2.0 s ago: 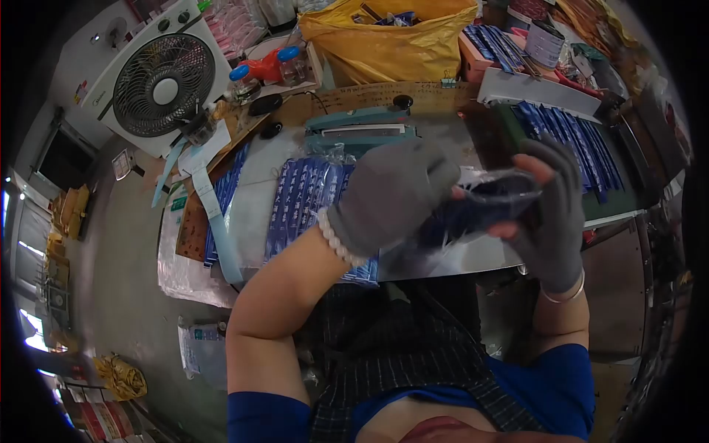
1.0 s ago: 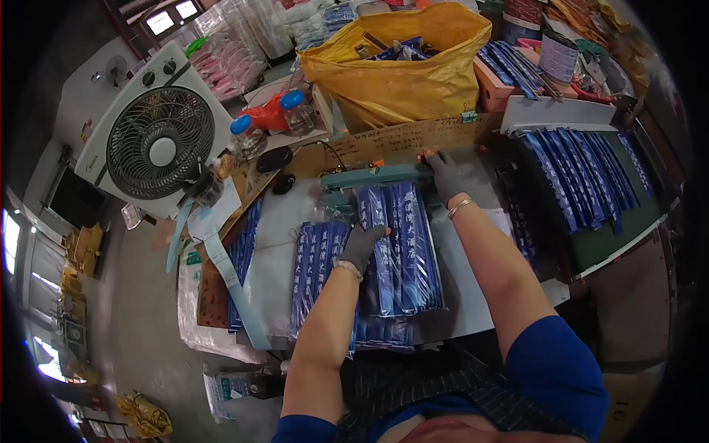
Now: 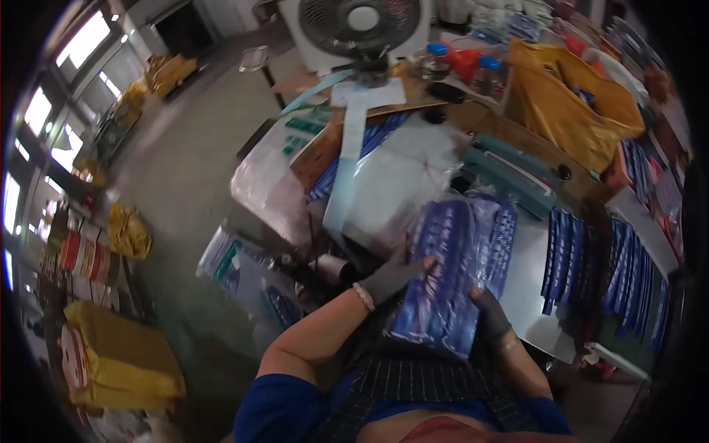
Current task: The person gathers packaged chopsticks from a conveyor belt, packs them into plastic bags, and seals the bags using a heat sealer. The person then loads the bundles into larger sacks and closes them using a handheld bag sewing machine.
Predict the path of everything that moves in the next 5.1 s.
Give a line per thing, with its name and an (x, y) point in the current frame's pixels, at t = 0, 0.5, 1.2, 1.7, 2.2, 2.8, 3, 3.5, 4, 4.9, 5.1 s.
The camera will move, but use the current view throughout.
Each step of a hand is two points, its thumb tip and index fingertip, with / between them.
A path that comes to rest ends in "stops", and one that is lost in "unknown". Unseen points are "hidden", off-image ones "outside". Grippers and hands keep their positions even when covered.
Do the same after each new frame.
clear bag of blue chopstick packets: (456, 271) (362, 264) (271, 325) (278, 316) stops
clear bag of blue chopstick packets: (443, 282) (357, 278) hidden hidden hidden hidden hidden hidden hidden hidden hidden
bunch of blue chopstick packets: (567, 260) (567, 260) (567, 260) (567, 260) (567, 260) (567, 260) (567, 260) (576, 256) (562, 252) (596, 236) (592, 251)
large translucent plastic sack: (277, 310) (277, 310) (253, 319) (262, 314) (236, 280) (236, 280) (262, 316) (264, 306) stops
small white label: hidden hidden hidden (336, 148) (348, 118) (188, 294) hidden hidden hidden hidden hidden
left hand: (431, 259)/(410, 241) (282, 312)/(253, 292) (243, 334)/(250, 329) (250, 326)/(251, 320) (348, 130)/(358, 137) (199, 306)/(204, 307) (237, 330)/(233, 330) (380, 261)/(381, 239) (562, 250)/(541, 223) (580, 264)/(578, 235) (567, 291)/(584, 232)
right hand: (470, 287)/(454, 278) (386, 305)/(371, 272) (289, 337)/(281, 324) (338, 155)/(348, 145) (358, 117)/(360, 121) (400, 149)/(396, 149) (444, 210)/(439, 209) (567, 252)/(594, 244) (578, 243)/(591, 250) (613, 280)/(625, 239) (593, 297)/(637, 246)

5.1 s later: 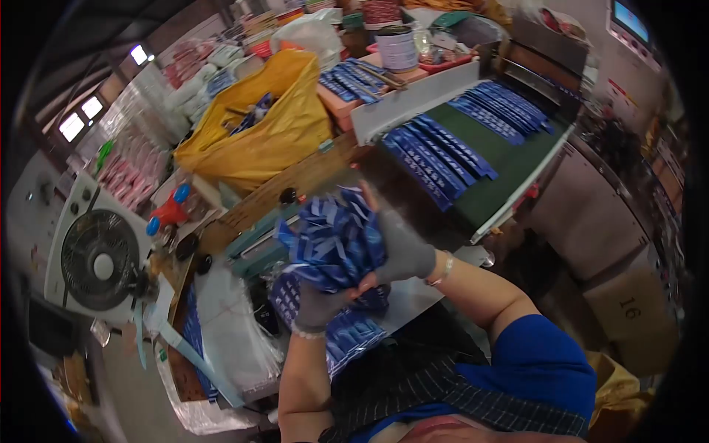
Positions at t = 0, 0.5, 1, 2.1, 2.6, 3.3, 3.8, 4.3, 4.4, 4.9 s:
bunch of blue chopstick packets: (336, 246) (347, 336) (336, 368) (355, 363) (363, 348) (364, 296) (338, 326) (313, 288) (311, 288) (320, 292)
small clear plastic bag: hidden hidden (220, 359) (272, 365) (328, 334) (359, 300) (322, 319) (303, 285) (301, 285) (307, 301)
left hand: (359, 293)/(318, 239) (341, 328)/(347, 303) (268, 373)/(257, 357) (253, 362)/(257, 360) (382, 396)/(383, 379) (337, 291)/(336, 266) (318, 320)/(304, 294) (283, 276)/(277, 268) (286, 284)/(278, 278) (316, 321)/(288, 330)
right hand: (364, 290)/(362, 181) (327, 296)/(318, 262) (289, 336)/(290, 340) (296, 334)/(280, 328) (376, 356)/(372, 317) (393, 269)/(404, 240) (290, 227)/(297, 226) (290, 194)/(294, 195) (289, 196)/(292, 199) (333, 278)/(332, 271)

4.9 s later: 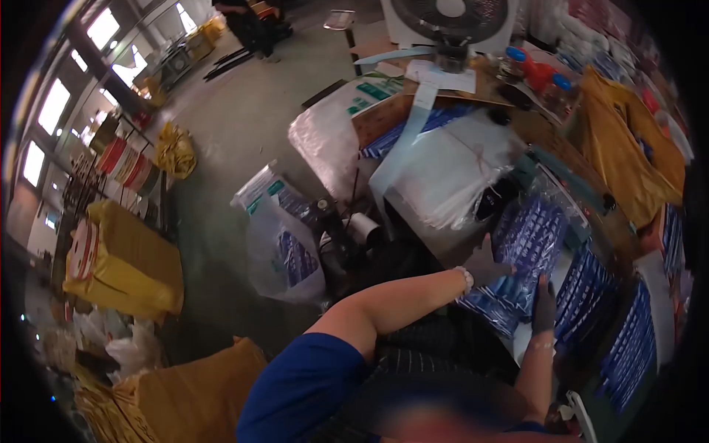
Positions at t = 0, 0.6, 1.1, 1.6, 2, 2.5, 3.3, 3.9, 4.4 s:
clear bag of blue chopstick packets: (512, 277) (330, 236) (262, 245) (274, 243) hidden hidden hidden hidden hidden
bunch of blue chopstick packets: (523, 260) (383, 219) (282, 245) (296, 248) stops
small clear plastic bag: (525, 255) (348, 215) (262, 243) (276, 242) hidden hidden hidden hidden hidden
bunch of blue chopstick packets: (582, 293) (582, 293) (582, 293) (582, 293) (586, 306) (578, 304) (540, 295) (548, 272) (484, 313)
large translucent plastic sack: (285, 253) (285, 253) (274, 245) (270, 238) (317, 244) stops
left hand: (513, 271)/(485, 235) (294, 267)/(275, 239) (257, 285)/(247, 269) (250, 281)/(232, 261) (348, 250)/(348, 219) (571, 292)/(572, 263) (582, 295)/(585, 267) (558, 293)/(579, 263) (510, 272)/(522, 275)
right hand: (548, 277)/(546, 270) (380, 306)/(390, 268) (266, 256)/(279, 249) (305, 274)/(309, 266) (577, 266)/(602, 255) (608, 309)/(628, 320) (593, 294)/(584, 284) (581, 283)/(611, 240) (539, 254)/(517, 240)

